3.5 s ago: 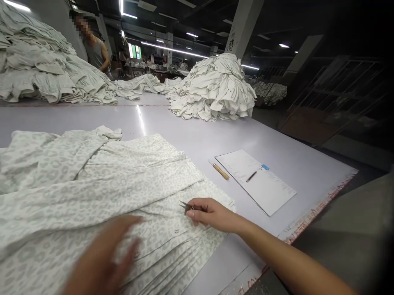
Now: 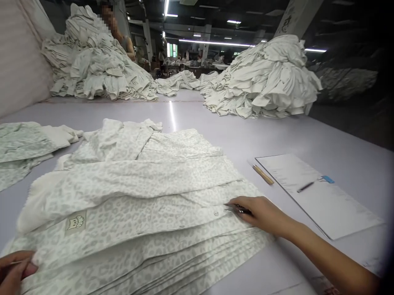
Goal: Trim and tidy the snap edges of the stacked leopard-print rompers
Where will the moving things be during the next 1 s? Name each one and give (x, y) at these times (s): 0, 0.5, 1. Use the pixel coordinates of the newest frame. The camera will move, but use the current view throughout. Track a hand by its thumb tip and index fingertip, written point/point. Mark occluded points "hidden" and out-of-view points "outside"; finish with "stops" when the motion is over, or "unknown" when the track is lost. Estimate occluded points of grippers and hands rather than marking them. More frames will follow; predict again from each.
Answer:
black thread snips: (236, 208) (237, 198) (192, 228)
leopard-print romper: (132, 221) (132, 217) (135, 210)
right hand: (240, 212)/(229, 206) (232, 204)/(229, 200) (191, 234)/(200, 233)

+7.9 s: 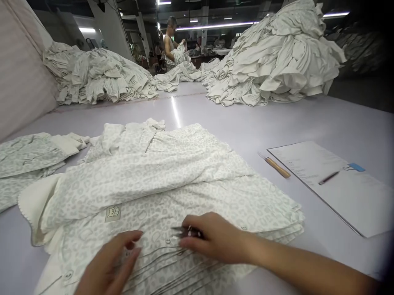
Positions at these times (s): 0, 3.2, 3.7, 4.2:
black thread snips: (187, 232) (222, 222) (214, 228) (214, 229)
right hand: (186, 236)/(190, 235) (220, 229)/(225, 227) (213, 233)/(223, 235) (210, 237)/(217, 242)

